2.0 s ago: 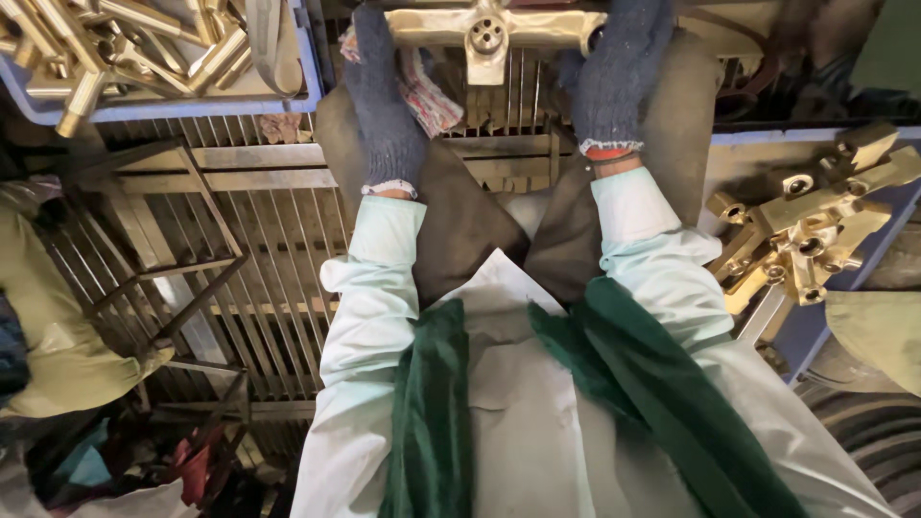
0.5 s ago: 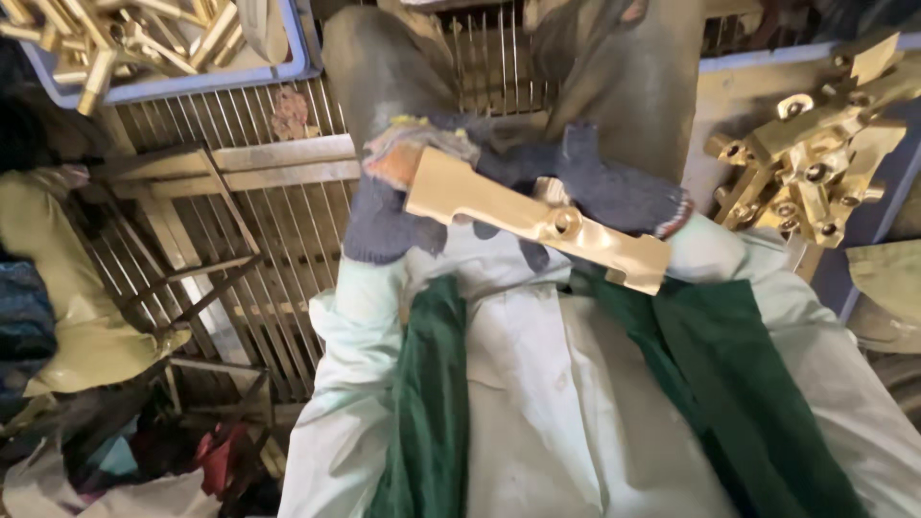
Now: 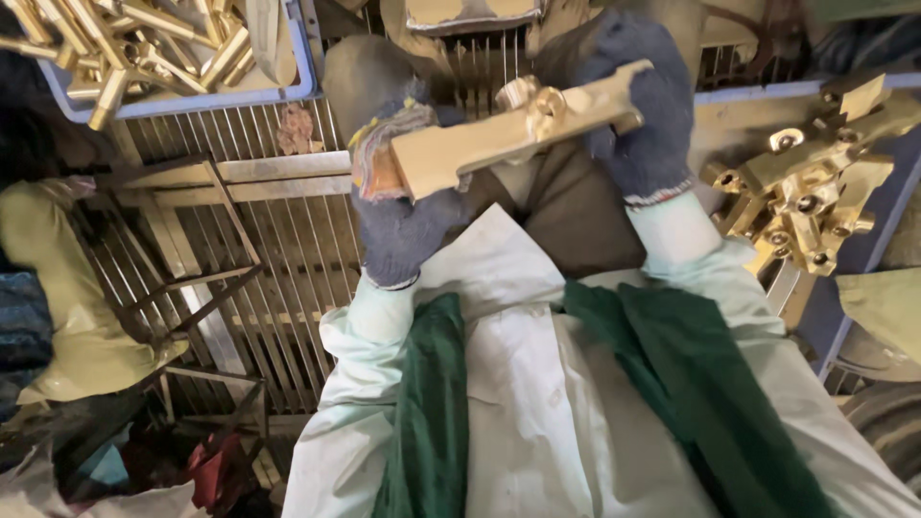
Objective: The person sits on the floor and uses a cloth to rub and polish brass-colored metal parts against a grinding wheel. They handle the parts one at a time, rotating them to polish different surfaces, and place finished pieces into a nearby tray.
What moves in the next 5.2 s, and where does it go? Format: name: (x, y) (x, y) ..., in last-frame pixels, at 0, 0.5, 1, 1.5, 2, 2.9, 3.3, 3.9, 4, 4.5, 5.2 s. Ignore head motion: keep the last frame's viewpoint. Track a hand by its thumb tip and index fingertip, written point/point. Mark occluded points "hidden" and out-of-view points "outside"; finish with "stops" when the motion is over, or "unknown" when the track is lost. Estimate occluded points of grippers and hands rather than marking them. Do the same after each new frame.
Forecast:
brass faucet body: (521, 129) (507, 1) outside outside outside (492, 53) (466, 7) (464, 11) (463, 14) (439, 17) (439, 162)
multicolored cloth rag: (383, 150) (385, 11) (392, 17) (475, 47) (519, 35) (388, 60) (399, 60) (392, 65) (393, 65) (339, 41) (307, 204)
left hand: (449, 179)/(423, 134) (440, 4)/outside (423, 8)/(421, 5) (448, 2)/(443, 0) outside (366, 60)/(364, 31) (355, 6)/outside (356, 26)/(354, 10) (357, 30)/(352, 14) (362, 41)/(357, 14) (369, 195)/(355, 180)
right hand: (651, 69)/(616, 49) outside outside outside outside (645, 32)/(639, 2) (603, 5)/outside (558, 21)/outside (549, 25)/outside outside (539, 100)/(526, 76)

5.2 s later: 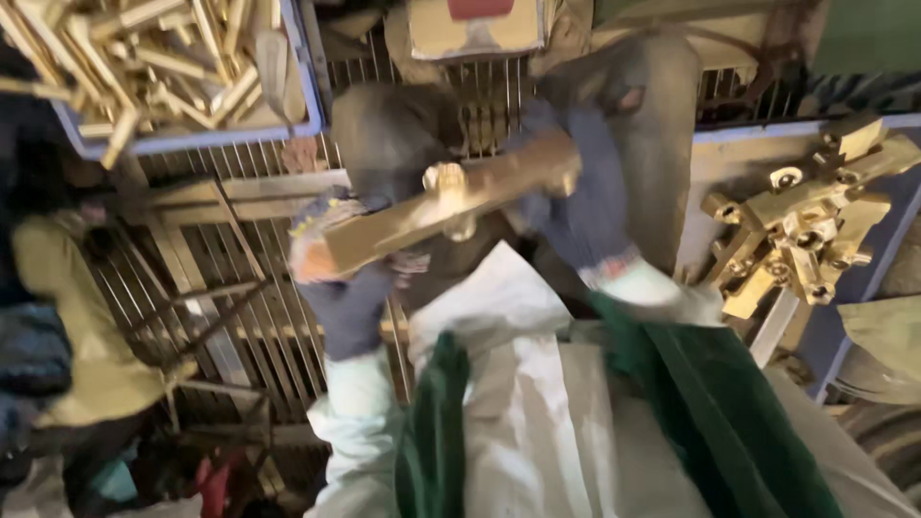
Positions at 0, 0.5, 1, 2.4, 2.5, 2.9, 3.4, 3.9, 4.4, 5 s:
brass faucet body: (449, 206) (507, 229) (528, 220) (542, 55) (537, 44) (529, 32) (537, 30) (536, 215) (495, 241) (256, 115)
multicolored cloth rag: (319, 245) (458, 160) (478, 156) (411, 78) (408, 75) (432, 83) (502, 82) (443, 106) (390, 199) (293, 156)
left hand: (379, 236)/(365, 219) (395, 136)/(429, 98) (430, 118)/(442, 88) (443, 71)/(433, 40) (439, 60)/(430, 35) (437, 56)/(440, 40) (459, 42)/(468, 37) (429, 120)/(454, 92) (390, 196)/(379, 167) (253, 129)/(246, 136)
right hand: (548, 152)/(534, 124) (523, 345)/(550, 293) (542, 331)/(543, 299) (651, 35)/(651, 6) (639, 8)/(637, 0) outside (613, 7)/outside (572, 308)/(612, 263) (567, 257)/(595, 201) (535, 232)/(542, 186)

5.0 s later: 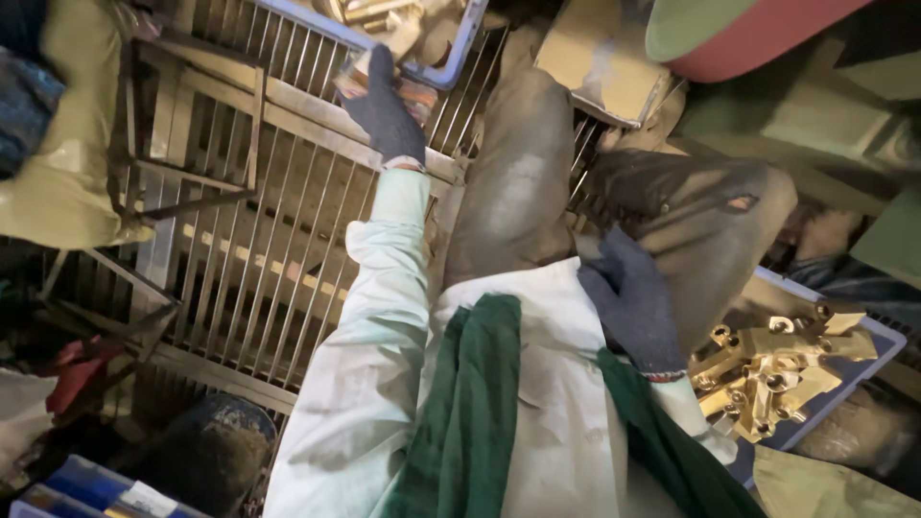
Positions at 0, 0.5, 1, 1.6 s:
brass faucet body: (399, 37) (426, 47) (415, 42) (415, 42)
multicolored cloth rag: (391, 92) (377, 89) (418, 121) (649, 187)
left hand: (379, 47)/(357, 49) (429, 84)/(387, 83) (401, 73)/(404, 64) (647, 166)/(667, 133)
right hand: (583, 272)/(604, 237) (578, 256)/(603, 214) (679, 238)/(708, 205) (651, 215)/(661, 184)

